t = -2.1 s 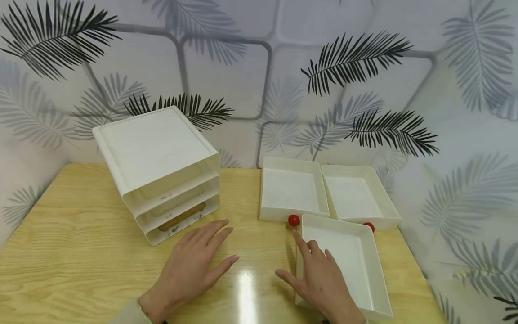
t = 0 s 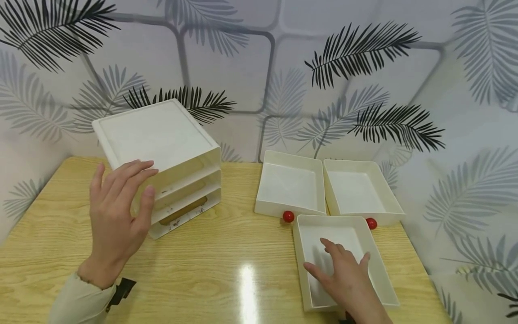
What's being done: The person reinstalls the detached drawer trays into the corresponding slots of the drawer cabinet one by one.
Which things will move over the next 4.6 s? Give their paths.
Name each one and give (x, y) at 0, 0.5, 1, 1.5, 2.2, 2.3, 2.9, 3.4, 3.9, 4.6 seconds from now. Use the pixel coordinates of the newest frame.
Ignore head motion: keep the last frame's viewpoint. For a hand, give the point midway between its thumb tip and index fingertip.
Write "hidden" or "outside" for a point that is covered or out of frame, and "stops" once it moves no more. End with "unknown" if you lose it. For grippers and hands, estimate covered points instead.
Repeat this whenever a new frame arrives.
right hand: (310, 245) (324, 252) (345, 252) (360, 257) (350, 256) (349, 258) (340, 276) (337, 286) (337, 294) (341, 293)

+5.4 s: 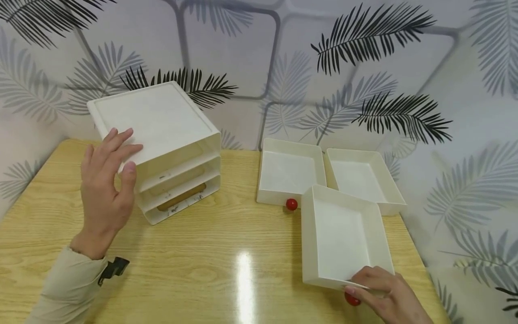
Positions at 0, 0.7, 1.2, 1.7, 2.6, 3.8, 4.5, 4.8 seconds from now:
white drawer tray with red knob: (346, 239) (338, 233) (321, 227) (300, 227) (259, 238) (239, 244) (225, 239) (221, 238)
right hand: (340, 280) (331, 273) (315, 268) (298, 267) (270, 278) (255, 282) (242, 275) (240, 274)

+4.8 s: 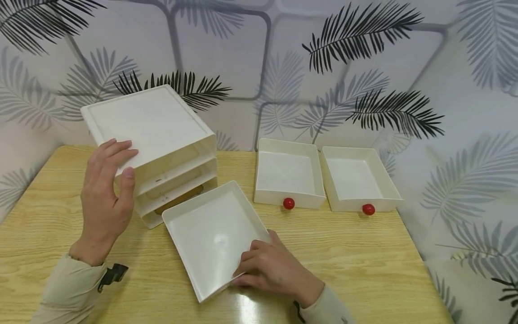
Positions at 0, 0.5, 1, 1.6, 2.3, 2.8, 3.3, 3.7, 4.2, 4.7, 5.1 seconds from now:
white drawer tray with red knob: (219, 239) (210, 237) (201, 236) (197, 233) (188, 227) (188, 225) (187, 220) (186, 217) (184, 215) stops
right hand: (238, 274) (234, 270) (227, 268) (224, 264) (225, 242) (226, 223) (230, 212) (228, 208) (226, 203) (223, 200) (222, 196)

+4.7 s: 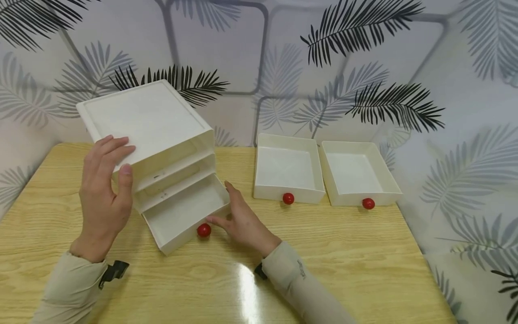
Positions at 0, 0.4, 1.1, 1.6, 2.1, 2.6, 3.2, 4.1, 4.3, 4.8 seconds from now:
white drawer tray with red knob: (183, 210) (181, 208) (182, 206) (180, 204) (180, 203) (180, 203) (180, 202) (180, 199) stops
right hand: (222, 196) (221, 192) (218, 188) (216, 185) (214, 182) (213, 181) stops

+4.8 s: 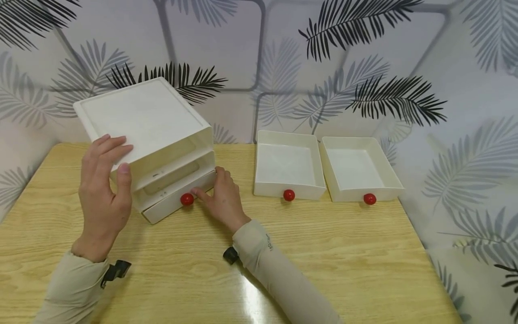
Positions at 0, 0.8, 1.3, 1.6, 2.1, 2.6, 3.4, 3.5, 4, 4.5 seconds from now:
right hand: (210, 177) (212, 178) (218, 185) (224, 186) (233, 186) (244, 182) (277, 181) (279, 181) (286, 182) (287, 186)

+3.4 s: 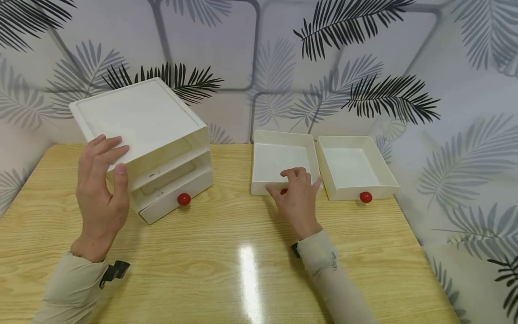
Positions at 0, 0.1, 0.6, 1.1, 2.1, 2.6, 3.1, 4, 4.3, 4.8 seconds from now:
white drawer tray with red knob: (286, 164) (286, 164) (286, 164) (286, 163) (285, 163) (280, 163) (275, 165) (266, 170) (263, 174) (259, 177)
right hand: (274, 180) (276, 180) (283, 181) (284, 185) (284, 187) (281, 188) (279, 190) (273, 197) (272, 201) (270, 206)

